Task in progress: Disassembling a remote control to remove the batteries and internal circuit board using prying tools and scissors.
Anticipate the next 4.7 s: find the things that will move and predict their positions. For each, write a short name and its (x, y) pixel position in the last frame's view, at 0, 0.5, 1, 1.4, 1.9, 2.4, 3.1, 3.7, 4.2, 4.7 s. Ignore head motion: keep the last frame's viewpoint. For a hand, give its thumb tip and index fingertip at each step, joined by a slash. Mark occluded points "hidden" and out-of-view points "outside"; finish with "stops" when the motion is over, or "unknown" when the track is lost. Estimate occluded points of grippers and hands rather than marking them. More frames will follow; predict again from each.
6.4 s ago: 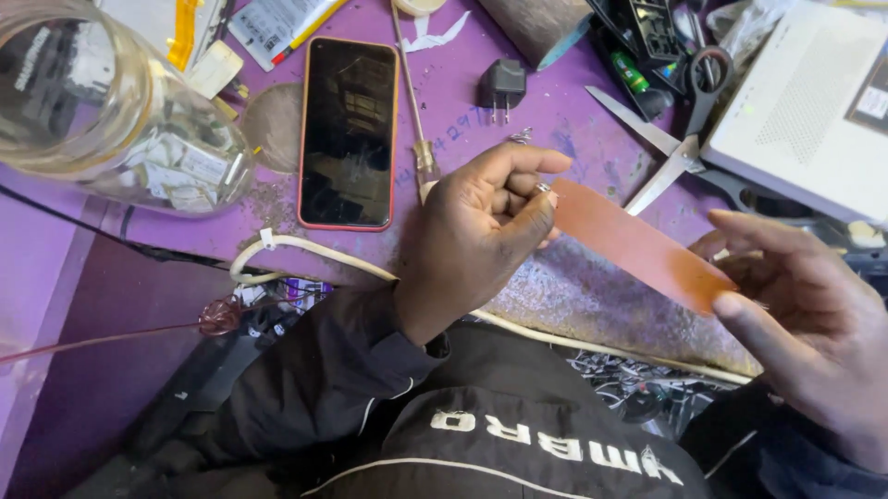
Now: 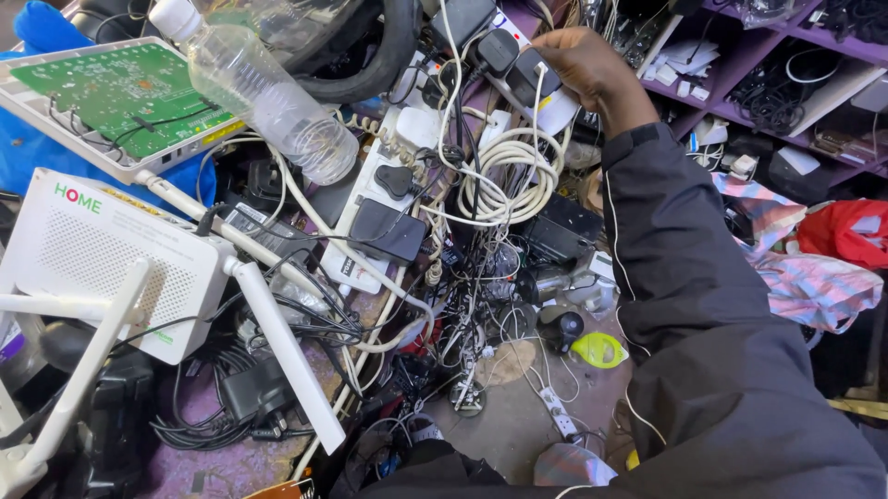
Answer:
right hand: (525, 52)/(520, 60) outside (621, 461)/(559, 417) outside outside outside outside outside outside outside

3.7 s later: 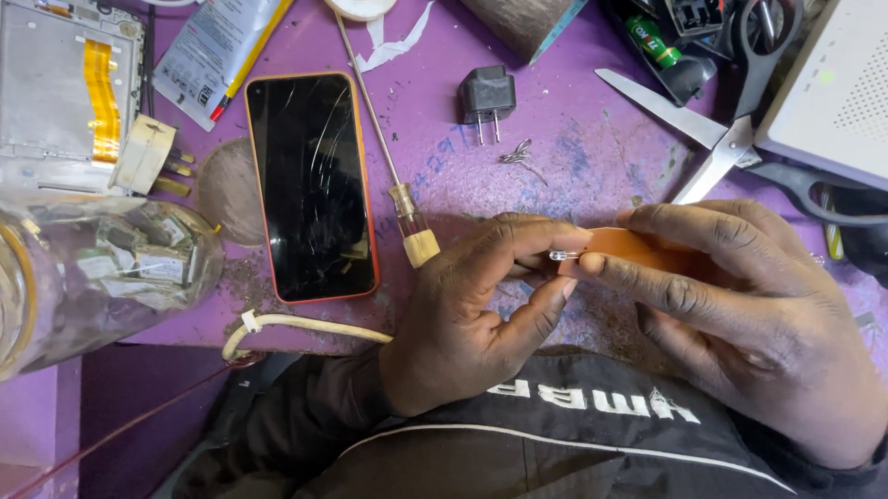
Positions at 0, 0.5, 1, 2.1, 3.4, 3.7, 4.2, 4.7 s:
green and brown circuit board: (649, 252) (654, 255) (662, 259) (676, 290) (675, 285) (674, 284) (673, 280) (670, 277)
left hand: (571, 279)/(579, 238) (573, 285)/(583, 241) (580, 288)/(588, 254) (575, 291)/(580, 281) (569, 289)/(581, 281) (577, 302)/(583, 285) (570, 293)/(580, 282) (573, 289)/(579, 285)
right hand: (642, 292)/(593, 262) (644, 294)/(596, 264) (649, 299)/(605, 272) (660, 303)/(618, 296) (653, 297)/(623, 279) (657, 295)/(627, 271) (651, 294)/(622, 271) (647, 292)/(619, 273)

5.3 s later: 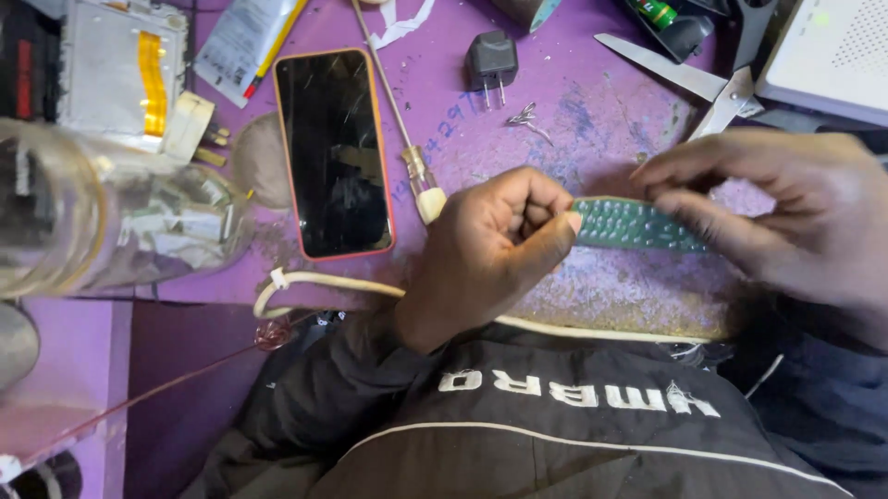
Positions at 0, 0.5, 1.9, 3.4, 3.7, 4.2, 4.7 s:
green and brown circuit board: (652, 227) (611, 192) (614, 149) (617, 184) (625, 184) (625, 186) (690, 197)
black-handled scissors: hidden hidden (739, 87) outside (844, 423) (851, 246) outside
left hand: (574, 222)/(567, 233) (525, 199)/(522, 205) (498, 193)/(492, 192) (525, 196)/(528, 215) (530, 193)/(532, 214) (532, 193)/(535, 210) (585, 211)/(584, 233)
right hand: (653, 205)/(642, 183) (808, 248)/(778, 249) (728, 158)/(696, 115) outside (777, 372)/(783, 344) (864, 262)/(788, 253) (798, 230)/(756, 214)

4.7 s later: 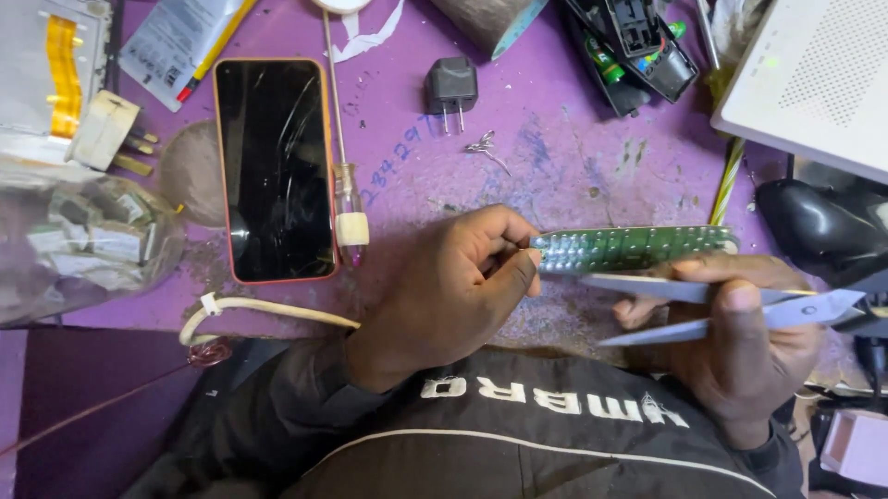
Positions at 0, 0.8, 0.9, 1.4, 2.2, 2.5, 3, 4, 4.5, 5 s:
green and brown circuit board: (633, 248) (622, 213) (617, 210) (618, 203) stops
black-handled scissors: (819, 308) (774, 293) (770, 288) (756, 286) (753, 302) stops
left hand: (534, 253)/(532, 274) (536, 233)/(541, 247) stops
right hand: (726, 290)/(691, 267) (621, 259)/(629, 254) (608, 259)/(647, 259) (617, 247)/(604, 239) (598, 261)/(604, 256) (597, 261)/(603, 259) (598, 259)/(603, 260) (598, 259)/(610, 259) (597, 260)/(606, 257) (600, 260)/(614, 253)

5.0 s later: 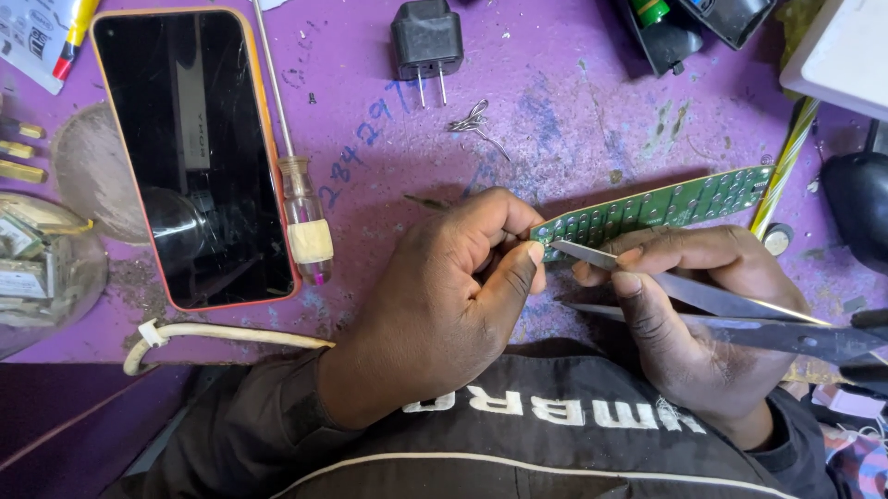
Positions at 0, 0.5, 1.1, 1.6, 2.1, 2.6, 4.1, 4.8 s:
green and brown circuit board: (651, 209) (649, 209) (652, 209) (650, 210) (649, 210) (650, 209) (648, 211) (636, 257)
black-handled scissors: (813, 341) (816, 340) (819, 343) (816, 345) (814, 345) (813, 347) (814, 347) (837, 370)
left hand: (538, 248)/(547, 260) (538, 250)/(545, 259) (541, 250)/(550, 258) (539, 256)/(545, 266) (540, 253)/(546, 263) (539, 253)/(546, 260) (538, 254)/(546, 267) (524, 230)/(524, 247)
right hand: (619, 270)/(636, 261) (616, 270)/(627, 266) (621, 273)/(624, 275) (624, 271)/(626, 251) (621, 270)/(624, 257) (623, 269)/(620, 257) (623, 272)/(621, 260) (792, 354)/(771, 314)

